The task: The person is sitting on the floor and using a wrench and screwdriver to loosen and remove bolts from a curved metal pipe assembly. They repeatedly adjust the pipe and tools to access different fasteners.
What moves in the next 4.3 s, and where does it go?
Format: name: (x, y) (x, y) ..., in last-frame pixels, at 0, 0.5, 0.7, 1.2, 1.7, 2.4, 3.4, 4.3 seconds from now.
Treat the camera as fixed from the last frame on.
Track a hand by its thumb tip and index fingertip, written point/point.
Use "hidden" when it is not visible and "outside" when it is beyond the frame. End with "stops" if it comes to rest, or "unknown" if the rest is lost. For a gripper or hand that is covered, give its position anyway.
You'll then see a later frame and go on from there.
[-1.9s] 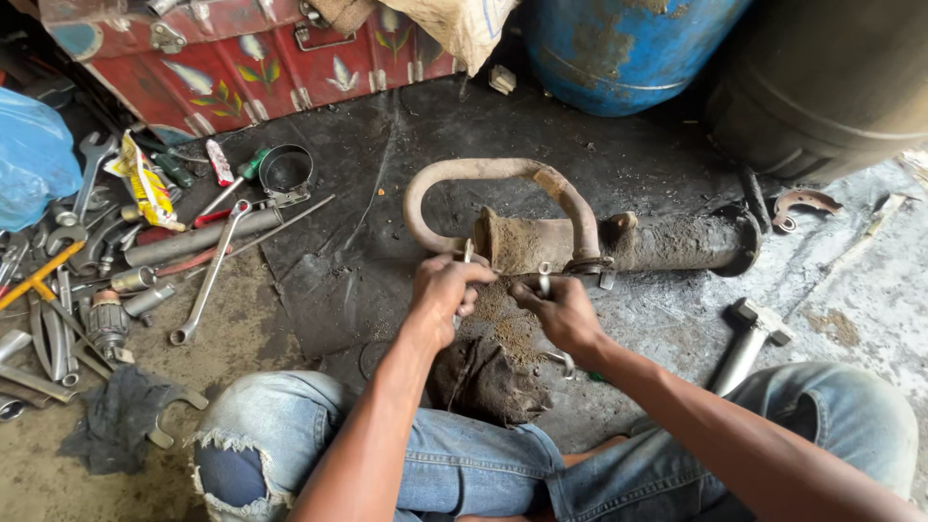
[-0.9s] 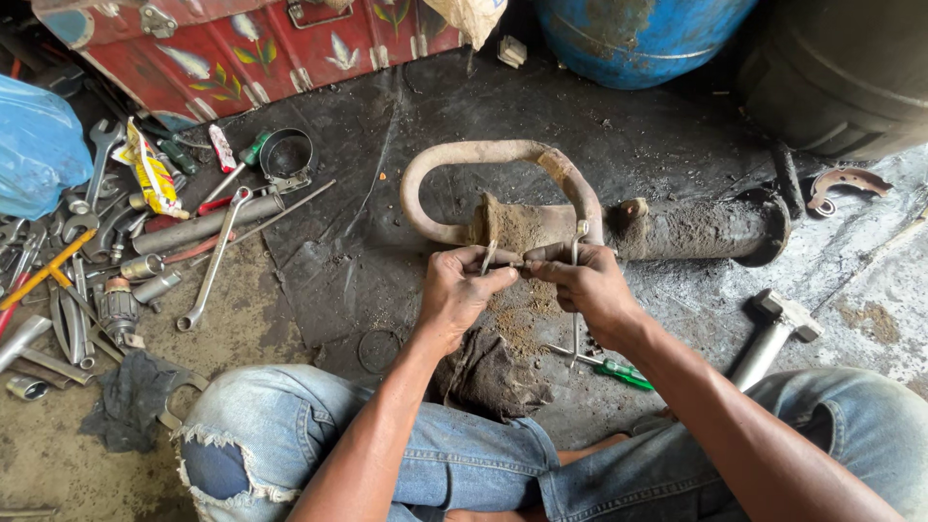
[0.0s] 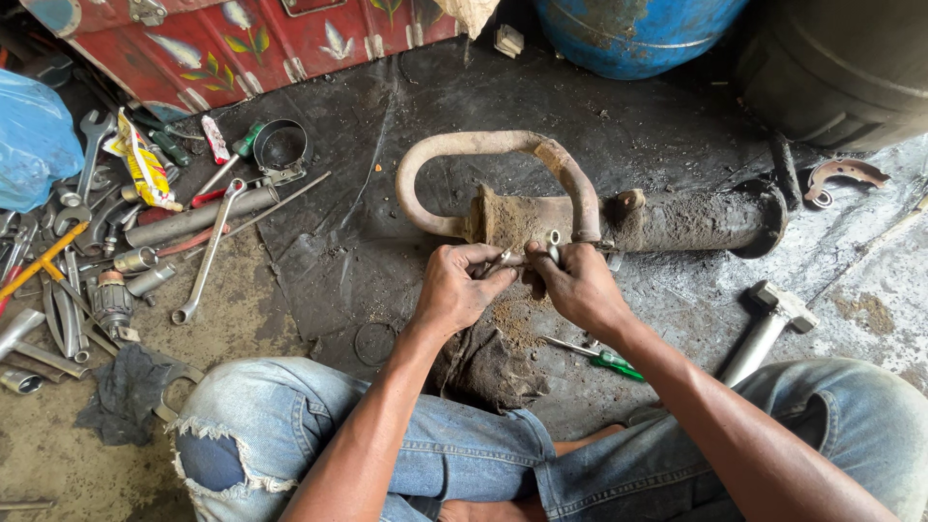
rusty exhaust muffler with curved pipe: (584, 220) (584, 220) (584, 220) (584, 220) (586, 216) (593, 215) (554, 109) (560, 117)
short combination wrench: (492, 267) (493, 263) (492, 263) (470, 271) (401, 241) (411, 284) (352, 209) hidden
long silver ring wrench: (564, 278) (573, 298) (574, 298) (562, 311) (653, 240) (656, 258) (673, 246) (613, 257)
left hand: (511, 275)/(515, 261) (513, 272)/(515, 255) (512, 269)/(516, 252) (487, 280)/(480, 285) (405, 207)/(426, 237) (401, 210)/(424, 232) (399, 204)/(366, 212) (387, 186)/(382, 195)
right hand: (531, 250)/(536, 289) (533, 242)/(533, 280) (532, 248)/(532, 282) (544, 303)/(567, 332) (626, 244)/(637, 269) (608, 252)/(606, 235) (638, 187)/(634, 211) (559, 225)/(563, 232)

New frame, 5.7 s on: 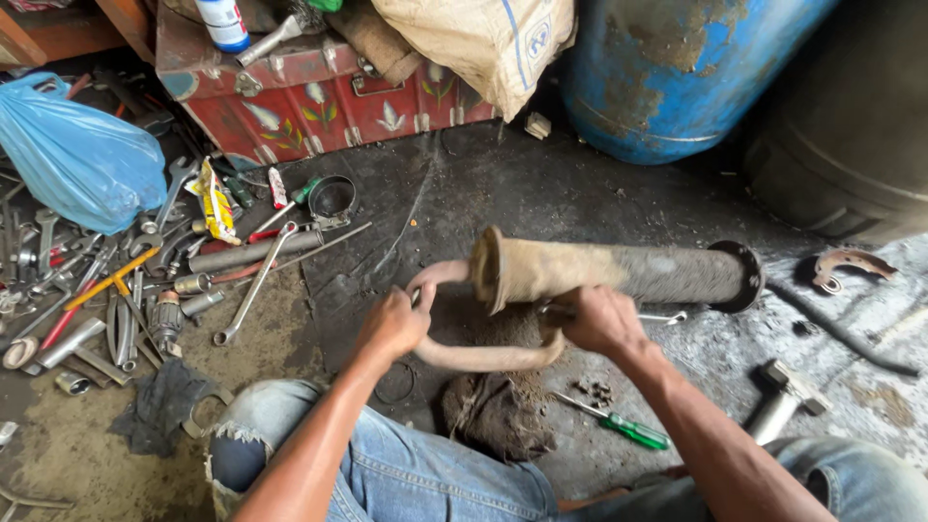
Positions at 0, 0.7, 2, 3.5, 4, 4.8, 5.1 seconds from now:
rusty exhaust muffler with curved pipe: (594, 273) (583, 248) (570, 240) (566, 239) (558, 240) stops
short combination wrench: (415, 297) (393, 322) (388, 262) (434, 233) stops
long silver ring wrench: (616, 315) (628, 277) (580, 330) (465, 321) stops
green-handled screwdriver: (612, 421) (612, 421) (612, 421) (501, 259) (507, 255) (488, 287) (457, 357)
left hand: (431, 280)/(404, 298) (413, 263)/(425, 290) (421, 266)/(397, 253) (458, 220)/(439, 243) (459, 226)/(437, 252) stops
right hand: (553, 314)/(546, 312) (570, 281)/(577, 244) (574, 331)/(586, 315) (496, 254)/(494, 282) (505, 259)/(509, 281) (487, 287)/(483, 295) (448, 372)/(453, 373)

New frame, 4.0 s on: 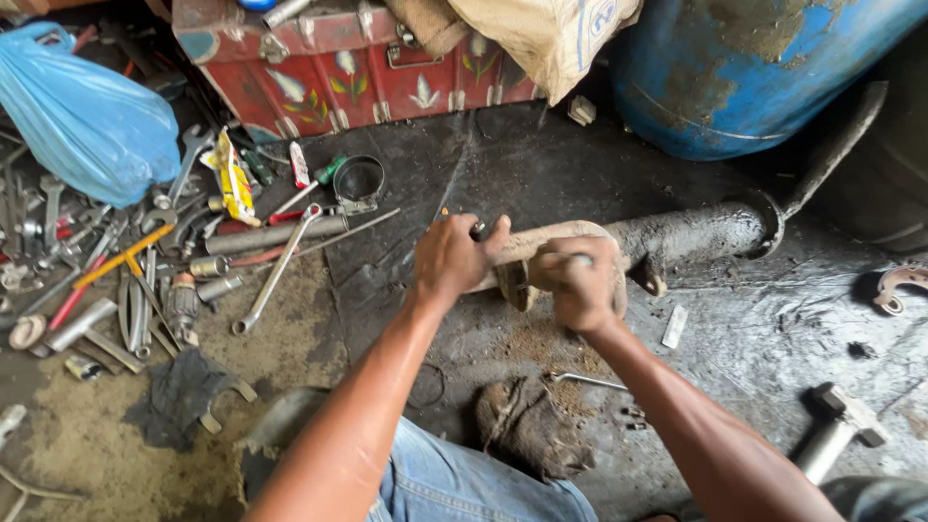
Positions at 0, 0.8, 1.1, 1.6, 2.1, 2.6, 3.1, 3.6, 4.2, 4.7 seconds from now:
green-handled screwdriver: (571, 264) (541, 297) (503, 370) (461, 356) (476, 353) (478, 362) (484, 359) (497, 306) (480, 316) (474, 320)
right hand: (563, 265)/(564, 290) (537, 293)/(528, 300) (492, 384)/(495, 384) (450, 378)/(442, 367) (462, 365)/(464, 365) (457, 381)/(455, 379) (469, 376)/(462, 374) (483, 298)/(482, 304) (410, 353)/(425, 326) (406, 361)/(418, 336)

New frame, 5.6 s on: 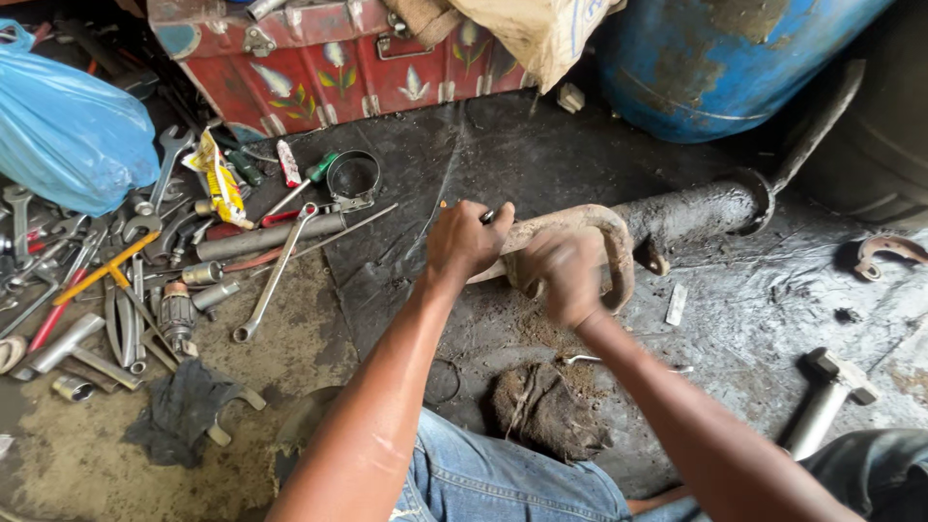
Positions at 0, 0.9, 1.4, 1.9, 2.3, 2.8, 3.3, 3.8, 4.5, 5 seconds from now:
green-handled screwdriver: (548, 276) (576, 239) (561, 250) (561, 249) (557, 260) (611, 226) (604, 242) (597, 241) (620, 279) (605, 261)
left hand: (510, 205)/(490, 235) (503, 204)/(490, 240) (502, 203)/(488, 238) (501, 207)/(487, 240) (498, 206)/(485, 236) (499, 204)/(483, 238) (492, 203)/(480, 235) stops
right hand: (543, 248)/(534, 274) (557, 246)/(569, 239) (573, 262)/(567, 234) (581, 262)/(566, 233) (573, 280)/(556, 250) (623, 231)/(629, 202) (613, 249)/(611, 231) (604, 256)/(613, 228) (627, 263)/(643, 247) (606, 266)/(623, 245)

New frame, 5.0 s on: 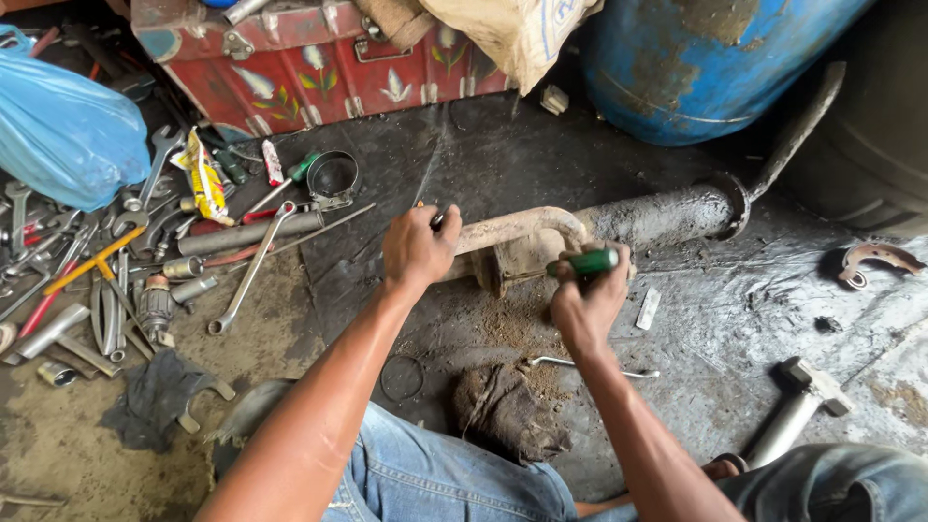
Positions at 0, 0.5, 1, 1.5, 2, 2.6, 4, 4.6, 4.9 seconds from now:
short combination wrench: (436, 220) (435, 219) (434, 220) (434, 219) (431, 215) (433, 216) (510, 317) (516, 339) (514, 341)
green-handled screwdriver: (568, 267) (567, 273) (558, 259) (560, 248) (574, 295) (576, 298) (570, 419) stops
left hand: (455, 207)/(442, 235) (453, 207)/(443, 240) (451, 208)/(441, 241) (452, 208)/(441, 239) (450, 203)/(441, 235) (451, 205)/(440, 238) (516, 285)/(518, 290) (489, 270)/(488, 269) (465, 255)/(434, 208)
right hand: (570, 272)/(586, 251) (567, 280)/(587, 258) (560, 263)/(572, 245) (563, 260)/(568, 233) (574, 292)/(593, 286) (556, 291)/(571, 287) (515, 354)/(518, 322) (532, 343)/(521, 323) (532, 340)/(535, 345)

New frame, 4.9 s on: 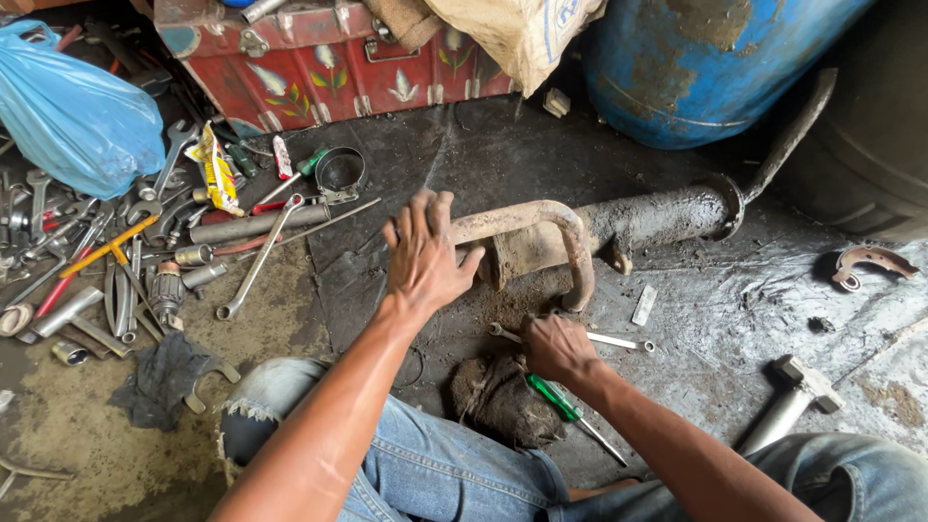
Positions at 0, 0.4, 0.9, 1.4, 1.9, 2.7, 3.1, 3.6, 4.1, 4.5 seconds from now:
short combination wrench: (519, 339) (531, 303) (523, 282) (517, 272) (516, 276) (516, 282) (513, 286) (514, 287) (536, 280) (515, 283)
left hand: (474, 251)/(446, 205) (466, 251)/(457, 223) (464, 244)/(458, 221) (469, 248)/(460, 221) (462, 241)/(459, 222) (468, 243)/(460, 228) stops
right hand: (537, 339)/(540, 344) (544, 310)/(543, 304) (535, 291)/(536, 302) (535, 274)/(533, 290) (526, 289)/(531, 313) (518, 295)/(521, 310) (514, 295)/(515, 309) (510, 300)/(517, 304) (541, 285)/(536, 286) (530, 303)/(526, 281)

